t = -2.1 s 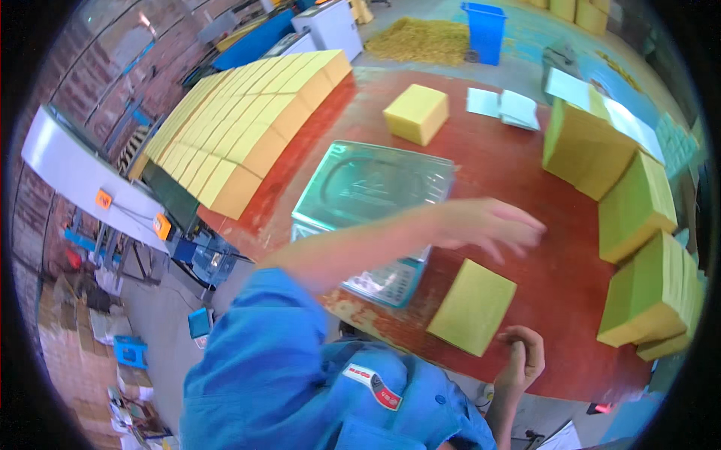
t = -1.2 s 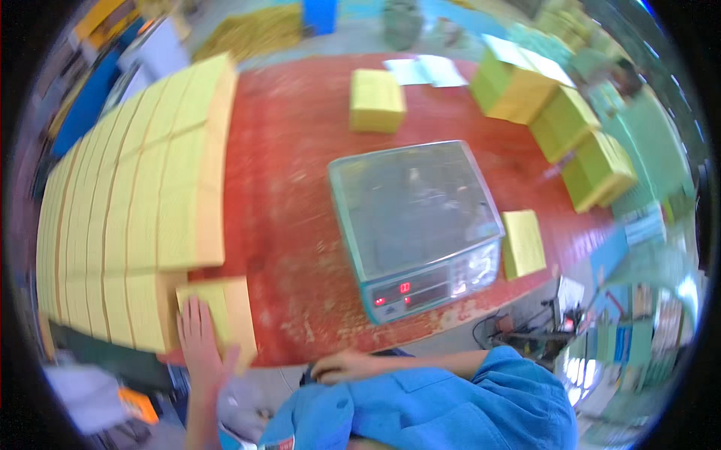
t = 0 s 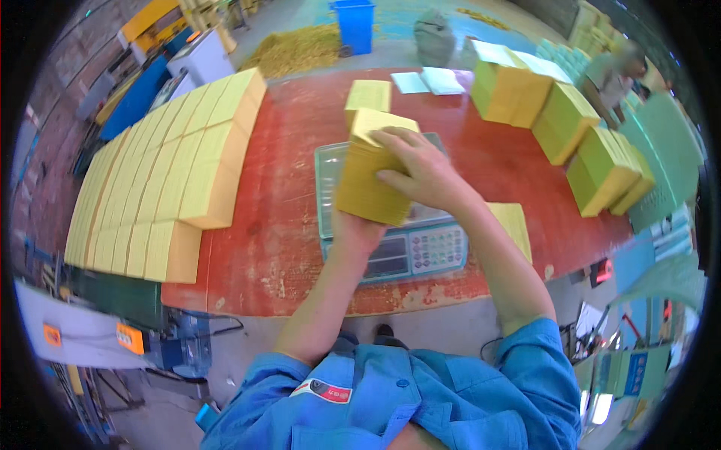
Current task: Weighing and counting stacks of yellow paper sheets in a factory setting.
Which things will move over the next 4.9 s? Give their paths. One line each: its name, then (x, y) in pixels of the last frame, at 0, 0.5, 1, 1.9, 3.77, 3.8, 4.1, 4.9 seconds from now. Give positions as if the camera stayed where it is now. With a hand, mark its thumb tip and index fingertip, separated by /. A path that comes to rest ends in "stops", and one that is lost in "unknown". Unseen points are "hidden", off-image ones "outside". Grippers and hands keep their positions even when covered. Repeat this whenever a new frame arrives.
thick yellow paper stack: (375, 166) (379, 206) stops
thick yellow paper stack: (208, 193) (217, 192) (246, 265) (274, 246) (377, 154) stops
left hand: (342, 178)/(373, 164) (231, 186)/(209, 167) (235, 298)/(215, 262) (200, 265)/(219, 237) (219, 255)/(235, 256) (221, 251)/(237, 252) (241, 200)/(254, 204) (376, 107)/(374, 98)
right hand: (386, 176)/(379, 136) (297, 264)/(279, 228) (261, 259)/(262, 236) (358, 246)/(349, 229) (485, 283)/(479, 278) (481, 281)/(476, 277) (481, 276)/(477, 271) (499, 301)/(498, 297)

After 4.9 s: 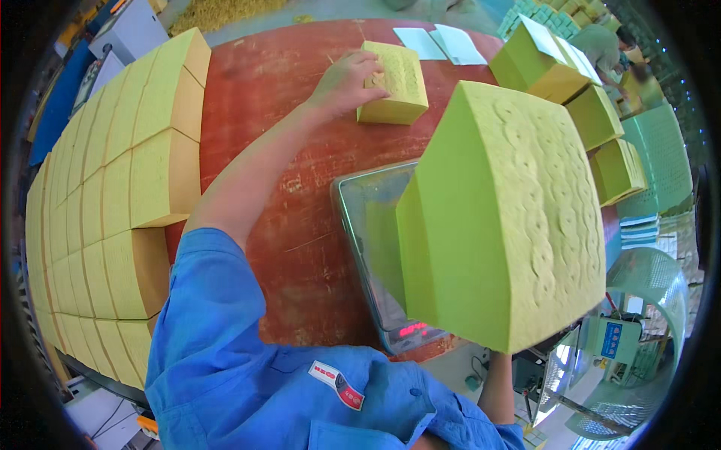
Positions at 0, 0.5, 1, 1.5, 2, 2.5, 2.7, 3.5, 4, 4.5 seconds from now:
thin bunch of yellow sheets: (392, 70) (383, 71) (293, 61) outside (606, 442) (617, 244) (620, 257) (590, 255) hidden hidden
left hand: (384, 87)/(379, 72) (398, 99)/(395, 90) (256, 47)/(262, 44) outside (391, 410)/(385, 319) (455, 99)/(441, 130) (473, 111)/(455, 149) (467, 142)/(438, 170) (206, 360)/(222, 333) (218, 385)/(237, 362)
right hand: (515, 301)/(512, 295) (514, 302)/(512, 296) (509, 309)/(503, 307) (382, 419)/(337, 402) (634, 304)/(596, 262) (579, 132)/(563, 134) (582, 147)/(568, 150) (565, 156)/(550, 111) (574, 223)/(566, 207) (549, 234)/(541, 222)

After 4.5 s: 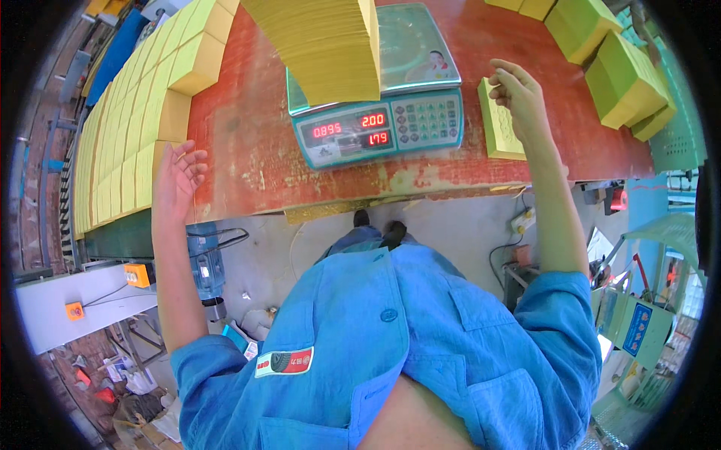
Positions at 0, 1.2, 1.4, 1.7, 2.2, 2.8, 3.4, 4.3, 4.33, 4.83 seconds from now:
thick yellow paper stack: (338, 74) (340, 89) (338, 94) (401, 82) (563, 87) (598, 98) (585, 79) stops
thick yellow paper stack: (315, 22) (313, 12) (316, 17) (378, 0) (567, 46) (611, 67) (604, 51) stops
thin bunch of yellow sheets: hidden outside outside outside (573, 26) (624, 53) (613, 35) stops
thick yellow paper stack: (196, 63) (196, 63) (196, 63) (196, 63) (196, 63) (196, 63) (196, 63) (211, 64) (213, 62) (241, 58)
left hand: (169, 145)/(192, 144) outside outside outside (557, 15)/(550, 24) (604, 43)/(592, 54) (205, 66)/(230, 61) (211, 58)/(193, 47) (212, 57)/(195, 46) (246, 49)/(225, 35)
right hand: (500, 72)/(492, 65) (382, 102)/(387, 93) (367, 95)/(342, 105) (424, 87)/(412, 93) (581, 90)/(568, 91) (588, 148)/(591, 139) (412, 107)/(396, 84) (283, 186)/(274, 173) (282, 185)/(273, 172) (283, 179)/(275, 171)

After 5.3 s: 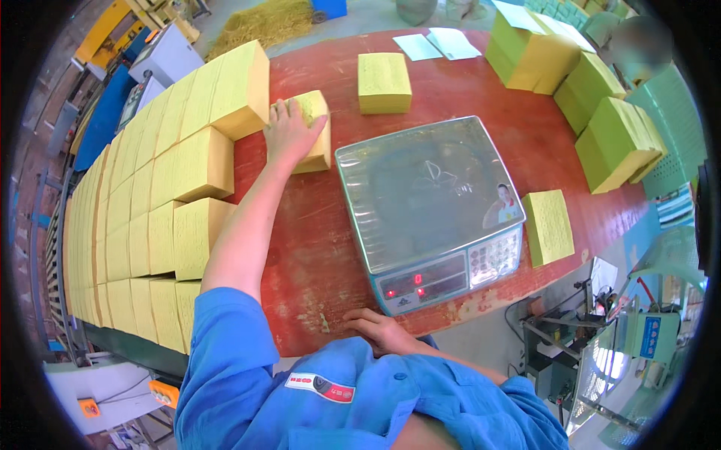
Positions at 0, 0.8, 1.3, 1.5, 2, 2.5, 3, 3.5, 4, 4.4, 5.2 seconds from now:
thick yellow paper stack: (304, 133) (325, 356) (366, 245) (427, 159) (427, 210) stops
thick yellow paper stack: (240, 103) (240, 103) (240, 103) (240, 103) (234, 103) (272, 122) (295, 311) (315, 345) (320, 345) (444, 139) (442, 138)
left hand: (324, 119)/(291, 99) (347, 371)/(302, 345) (345, 294)/(345, 235) (380, 180)/(413, 160) (238, 101)/(219, 95) (283, 129)/(268, 98) (280, 352)/(256, 324) (283, 388)/(295, 346) (274, 388)/(279, 350) (391, 60)/(390, 69) (398, 70)/(397, 91)
right hand: (356, 337)/(350, 327) (370, 362)/(352, 359) (426, 319)/(439, 260) (455, 202)/(464, 142) (378, 274)/(368, 231) (337, 291)/(323, 260) (295, 307)/(296, 281) (329, 352)/(323, 310) (416, 327)/(404, 277) (503, 110)/(475, 115) (489, 120)/(468, 121)

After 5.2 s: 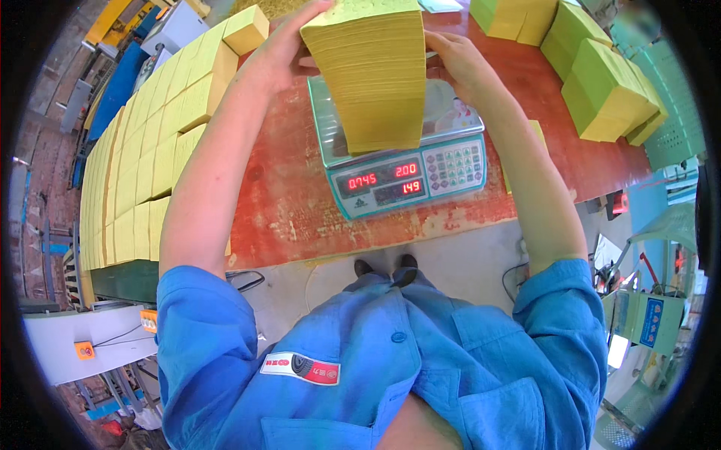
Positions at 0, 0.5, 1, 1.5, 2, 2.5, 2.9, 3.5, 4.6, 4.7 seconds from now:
thick yellow paper stack: (366, 45) (369, 30) stops
thin bunch of yellow sheets: hidden hidden hidden (337, 18) (350, 19) (323, 9) (243, 126) outside hidden hidden
left hand: (322, 1)/(337, 21) (233, 180)/(264, 170) (256, 233)/(277, 226) (269, 77)/(278, 77) (367, 41)/(362, 36) (316, 13)/(315, 12) (219, 165)/(218, 156) (222, 17)/(249, 18) (192, 129)/(205, 126) (182, 155)/(194, 151)
right hand: (419, 34)/(406, 40) (507, 176)/(494, 172) (499, 195)/(486, 195) (507, 201)/(497, 203) (517, 208)/(510, 208) (511, 201)/(498, 207) (357, 158)/(319, 172) outside (529, 69)/(521, 57) (541, 94)/(533, 81)

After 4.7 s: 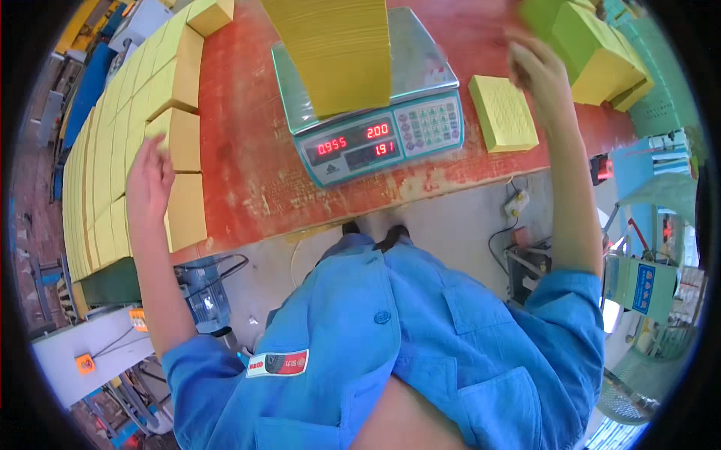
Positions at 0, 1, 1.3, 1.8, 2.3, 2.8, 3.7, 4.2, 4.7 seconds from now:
thick yellow paper stack: (349, 85) (349, 85) (330, 102) (344, 107) (488, 88) (500, 34) (517, 30) (489, 38) (512, 30)
thick yellow paper stack: (332, 27) (332, 27) (315, 15) (323, 22) (509, 44) (491, 11) outside outside outside
thin bunch of yellow sheets: hidden outside (263, 1) (258, 6) (376, 16) (439, 12) outside outside outside
left hand: (150, 142)/(162, 137) outside outside outside/(273, 6) outside (424, 10)/(426, 9) outside outside outside
right hand: (516, 50)/(507, 38) (436, 27)/(419, 27) (350, 24)/(338, 39) (375, 113)/(351, 124) (511, 106)/(494, 87) (519, 52)/(526, 38) (523, 37)/(511, 31) (506, 29)/(489, 31) (519, 66)/(512, 67)

